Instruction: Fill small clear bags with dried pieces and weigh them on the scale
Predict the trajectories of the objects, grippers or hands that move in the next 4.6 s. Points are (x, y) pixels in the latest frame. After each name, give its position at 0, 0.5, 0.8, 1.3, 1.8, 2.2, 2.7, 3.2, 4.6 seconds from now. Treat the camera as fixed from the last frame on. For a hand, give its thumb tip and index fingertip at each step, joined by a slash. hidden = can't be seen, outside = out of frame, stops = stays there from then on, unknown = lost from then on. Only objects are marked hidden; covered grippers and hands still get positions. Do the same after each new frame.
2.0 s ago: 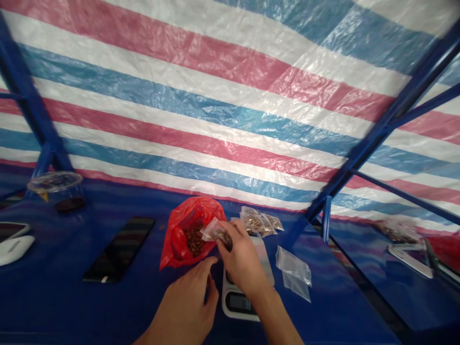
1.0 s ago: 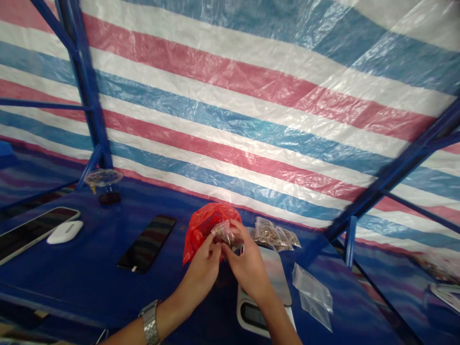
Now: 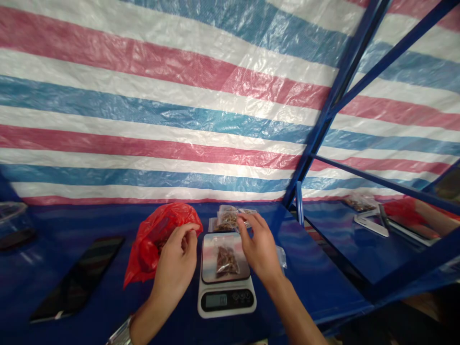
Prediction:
small clear zip bag: (226, 259) (226, 259) (226, 259) (226, 259) (221, 255) (208, 250) (201, 250) (199, 254) hidden
small clear zip bag: (281, 257) (281, 257) (281, 257) (281, 257) (281, 257) (281, 257) (281, 257) (281, 257) (261, 249)
left hand: (195, 230)/(199, 229) (185, 236)/(191, 236) (185, 236)/(191, 236) (190, 239)/(195, 240) (206, 244)/(208, 247) (201, 236)/(204, 244) (194, 236)/(197, 241) (196, 241)/(199, 243) (149, 238)/(159, 234)
right hand: (240, 220)/(235, 215) (255, 218)/(250, 219) (251, 221)/(247, 224) (236, 237)/(236, 244) (223, 234)/(223, 241) (215, 232)/(215, 242) (207, 234)/(208, 240) (197, 240)/(197, 242) (260, 256)/(254, 233)

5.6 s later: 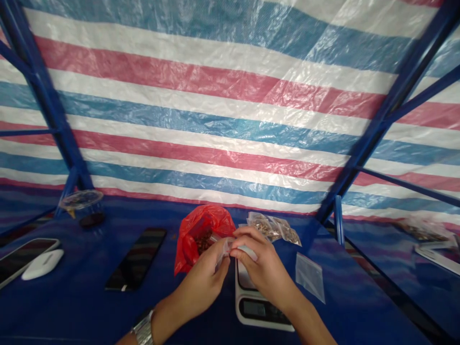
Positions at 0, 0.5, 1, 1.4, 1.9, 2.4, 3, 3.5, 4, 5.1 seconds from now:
small clear zip bag: (229, 249) (189, 237) (180, 236) (178, 232) (183, 231) (186, 233) (189, 234) (183, 239) (177, 245) (194, 237)
red plastic bag of dried pieces: (203, 236) (203, 236) (203, 236) (206, 233) (207, 235) (208, 237) (208, 237) (206, 239) (205, 240) (215, 238)
small clear scoop cup: (214, 239) (214, 239) (212, 241) (212, 237) (213, 239) (212, 225) (195, 231) (213, 238) (219, 240) (207, 232)
left hand: (234, 256)/(243, 244) (203, 236)/(204, 230) (192, 249)/(188, 230) (188, 248)/(188, 225) (193, 244)/(194, 222) (200, 231)/(199, 227) (202, 236)/(201, 228) unknown
right hand: (235, 247)/(231, 252) (220, 240)/(213, 236) (219, 246)/(208, 242) (219, 242)/(208, 236) (214, 244)/(204, 235) (215, 229)/(210, 221) (206, 232)/(184, 222) (221, 236)/(207, 232) (226, 242)/(217, 239) (209, 238)/(199, 229)

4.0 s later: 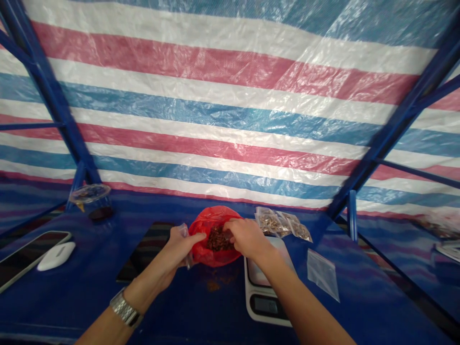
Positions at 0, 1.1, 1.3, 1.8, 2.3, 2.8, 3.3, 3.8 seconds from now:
small clear zip bag: (185, 240) (203, 232) (202, 232) (199, 231) (215, 240) (219, 232) (206, 257) hidden
red plastic bag of dried pieces: (215, 236) (225, 234) (225, 234) (225, 234) (225, 234) (225, 234) (210, 235) (213, 235)
small clear scoop cup: (227, 235) (216, 226) (207, 230) (203, 228) (220, 238) (242, 227) (221, 229) (225, 235)
left hand: (207, 235)/(200, 233) (212, 235)/(212, 225) (213, 233)/(212, 226) (206, 232)/(206, 222) (215, 239)/(219, 210) (232, 229)/(227, 213) (214, 258)/(215, 256) (205, 251)/(214, 245)
right hand: (235, 237)/(225, 234) (217, 232)/(208, 223) (215, 232)/(196, 225) (210, 232)/(191, 219) (224, 245)/(210, 229) (245, 237)/(242, 224) (229, 233)/(220, 225) (232, 240)/(222, 234)

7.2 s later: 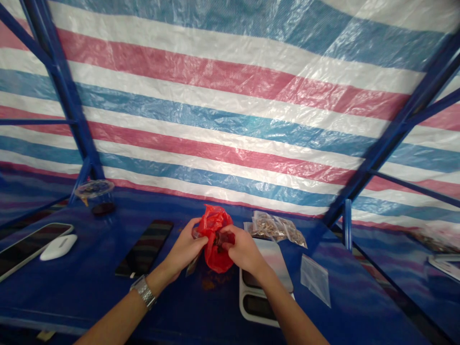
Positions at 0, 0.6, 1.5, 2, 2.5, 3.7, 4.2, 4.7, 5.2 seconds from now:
small clear zip bag: (194, 251) (198, 232) (196, 223) (220, 230) (249, 239) (272, 265) (272, 265) (272, 266) (277, 258)
small clear scoop cup: (225, 239) (209, 226) (227, 226) hidden hidden hidden hidden hidden hidden
left hand: (213, 237)/(210, 220) (211, 234)/(205, 208) (203, 226)/(198, 195) (227, 233)/(223, 203) (255, 260)/(242, 211) (232, 236)/(241, 235) (231, 236)/(241, 234) (234, 238)/(243, 237) (253, 241)/(252, 243)
right hand: (227, 246)/(218, 237) (214, 234)/(207, 222) (218, 229)/(212, 218) (227, 235)/(225, 227) (264, 230)/(263, 216) (297, 231)/(289, 227) (290, 231)/(284, 226) (269, 242)/(270, 235) (275, 239)/(272, 227)

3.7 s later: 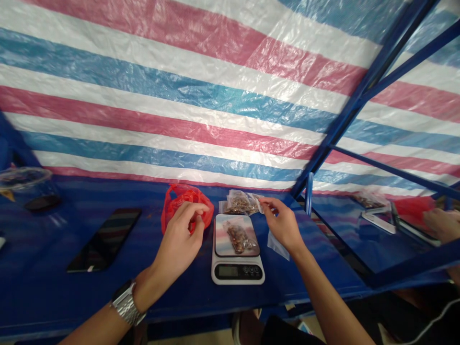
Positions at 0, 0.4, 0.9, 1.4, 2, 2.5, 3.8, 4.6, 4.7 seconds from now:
small clear zip bag: (238, 237) (238, 237) (240, 238) (242, 229) (244, 224) (245, 231) hidden hidden hidden
left hand: (199, 216)/(209, 213) (199, 216)/(209, 212) (203, 217)/(212, 215) (223, 218)/(224, 220) (235, 209)/(234, 211) (238, 219)/(237, 219) unknown
right hand: (264, 203)/(259, 201) (258, 204)/(253, 201) (241, 217)/(242, 210) (244, 213)/(242, 203) (248, 213)/(250, 205) (243, 215)/(245, 207) (222, 206)/(217, 199) (216, 222)/(204, 219) (235, 210)/(224, 206)

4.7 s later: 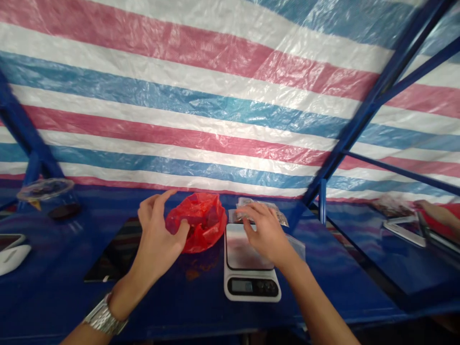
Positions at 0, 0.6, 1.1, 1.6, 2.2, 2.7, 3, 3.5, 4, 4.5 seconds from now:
small clear zip bag: (298, 248) (295, 251) (219, 229) (179, 228) (178, 233) (174, 223) (166, 225) (171, 223) (172, 220) (175, 220)
small clear scoop cup: hidden hidden hidden hidden hidden (203, 227) (195, 239) (202, 222) (197, 223) (200, 225)
left hand: (184, 218)/(177, 192) (199, 254)/(218, 242) (217, 248)/(213, 215) (180, 230)/(184, 215) (194, 236)/(183, 225) (189, 236)/(179, 204) (184, 230)/(172, 211) (181, 236)/(174, 209) (183, 231)/(179, 207) (184, 233)/(183, 209)
right hand: (247, 220)/(236, 215) (296, 237)/(295, 236) (224, 227)/(221, 230) (197, 214)/(193, 225) (213, 229)/(210, 222) (211, 233)/(199, 225) (202, 247)/(192, 237) (208, 224)/(204, 216) (205, 227)/(195, 222) (204, 231)/(197, 224)

